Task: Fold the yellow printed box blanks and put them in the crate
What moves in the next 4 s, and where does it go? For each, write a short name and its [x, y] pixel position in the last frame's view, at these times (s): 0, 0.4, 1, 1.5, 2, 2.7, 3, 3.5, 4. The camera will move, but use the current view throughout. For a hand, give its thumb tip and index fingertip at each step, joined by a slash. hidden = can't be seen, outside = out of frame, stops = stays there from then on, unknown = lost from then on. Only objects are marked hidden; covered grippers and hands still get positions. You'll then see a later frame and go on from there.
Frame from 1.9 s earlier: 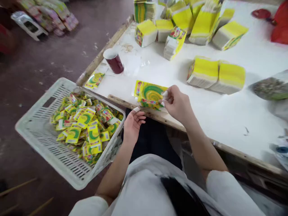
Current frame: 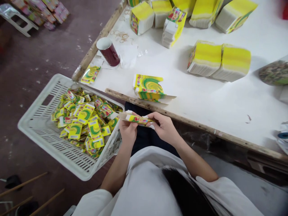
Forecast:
yellow printed box blank: [136, 119] [145, 121] [150, 123] [149, 124] [146, 122] [102, 102] stops
yellow printed box blank: [149, 84] [149, 84] [149, 84] [149, 84] [149, 84] [151, 83] [152, 85] [124, 121] [132, 118]
left hand: [139, 123]/[134, 116] [117, 129]/[111, 101] [155, 132]/[145, 114] [148, 129]/[143, 113] [149, 130]/[144, 115] [125, 118]/[114, 110] [140, 120]/[133, 108] [113, 117]/[124, 110] unknown
right hand: [148, 122]/[145, 120] [155, 120]/[149, 124] [148, 117]/[142, 110] [153, 122]/[146, 109] [152, 129]/[146, 124] [156, 88]/[159, 87] [158, 92]/[160, 91] [137, 133]/[141, 125] [142, 130]/[146, 123]

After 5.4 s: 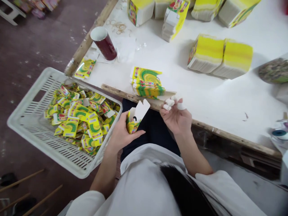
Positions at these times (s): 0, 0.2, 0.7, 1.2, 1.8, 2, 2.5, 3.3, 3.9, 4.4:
yellow printed box blank: [135, 119] [135, 118] [149, 122] [145, 123] [144, 121] [141, 119] [139, 121] [110, 117] hidden hidden
yellow printed box blank: [147, 76] [147, 76] [147, 76] [147, 76] [147, 76] [147, 76] [147, 76] [146, 77] [120, 118] [117, 118]
left hand: [144, 130]/[133, 112] [145, 131]/[129, 107] [152, 129]/[145, 114] [148, 126]/[145, 115] [147, 129]/[138, 114] [140, 119]/[137, 116] [142, 131]/[133, 114] [119, 118]/[112, 112] [123, 121]/[129, 102] [113, 118]/[125, 105]
right hand: [180, 99]/[164, 98] [175, 99]/[162, 101] [151, 114]/[139, 106] [146, 124]/[140, 109] [152, 128]/[146, 122] [147, 125]/[143, 117] [138, 129]/[139, 112] [149, 84]/[156, 80] [139, 120]/[141, 116] [126, 139]/[133, 126]

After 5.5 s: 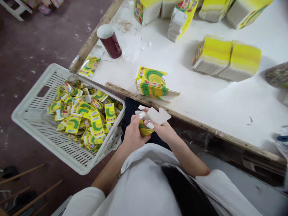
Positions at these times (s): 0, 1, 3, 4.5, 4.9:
yellow printed box blank: [148, 124] [143, 121] [88, 106] stops
yellow printed box blank: [152, 76] [152, 76] [131, 116] [147, 123] [141, 117]
left hand: [150, 131]/[143, 114] [146, 129]/[140, 115] [130, 118]/[139, 107] [149, 128]/[144, 116] [142, 125]/[136, 112]
right hand: [145, 119]/[141, 106] [147, 126]/[144, 118] [140, 124]/[141, 118] [146, 120]/[139, 104] [147, 121]/[137, 113]

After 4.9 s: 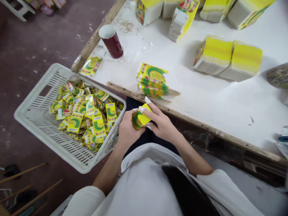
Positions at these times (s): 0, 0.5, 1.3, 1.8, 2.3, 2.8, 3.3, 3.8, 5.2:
yellow printed box blank: [154, 72] [154, 72] [152, 72] [128, 112] [136, 116] [136, 117] [134, 116] [134, 113] [141, 123]
left hand: [143, 124]/[137, 111] [145, 124]/[138, 111] [133, 117]/[129, 111] [130, 112]/[136, 101] [137, 116]/[141, 107] [138, 118]/[144, 109] [135, 115]/[137, 104] [132, 113]/[138, 104] [138, 137]/[128, 101]
right hand: [148, 120]/[138, 112] [143, 125]/[140, 109] [154, 79]/[160, 76] [147, 116]/[148, 112] [144, 117]/[149, 117] [145, 120]/[150, 120] [145, 123]/[148, 122] [139, 124]/[146, 121] [152, 121]/[143, 125]

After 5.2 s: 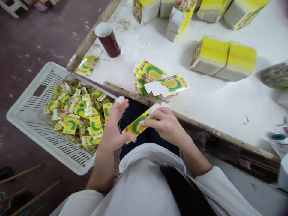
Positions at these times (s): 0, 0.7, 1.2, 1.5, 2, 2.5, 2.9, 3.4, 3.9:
yellow printed box blank: [140, 124] [150, 121] [146, 120] [146, 118] [145, 120] [146, 119] [147, 118] [147, 119] [97, 109]
left hand: [137, 137]/[127, 101] [155, 128]/[145, 112] [152, 125]/[138, 107] [147, 124]/[141, 111] [146, 129]/[145, 113] [149, 126]/[143, 113] [149, 124]/[144, 112] [148, 126]/[143, 113] [115, 113]/[93, 106]
right hand: [152, 122]/[142, 125] [149, 115]/[141, 107] [147, 121]/[140, 111] [150, 119]/[142, 108] [150, 124]/[142, 119] [150, 123]/[147, 118] [150, 124]/[147, 113] [145, 126]/[145, 107] [163, 99]/[164, 87]

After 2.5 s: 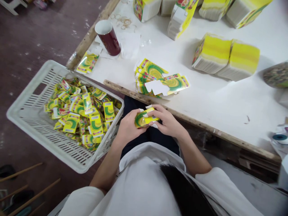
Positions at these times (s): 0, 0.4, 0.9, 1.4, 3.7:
yellow printed box blank: [146, 118] [146, 117] [146, 119] [95, 108] [79, 113]
yellow printed box blank: [171, 84] [171, 84] [171, 84] [169, 85] [121, 120]
left hand: [148, 125]/[143, 112] [148, 124]/[144, 111] [148, 125]/[143, 113] [114, 112]/[92, 105] [112, 120]/[128, 108]
right hand: [149, 123]/[147, 117] [150, 123]/[146, 112] [144, 126]/[144, 106] [163, 98]/[164, 85] [133, 129]/[139, 117]

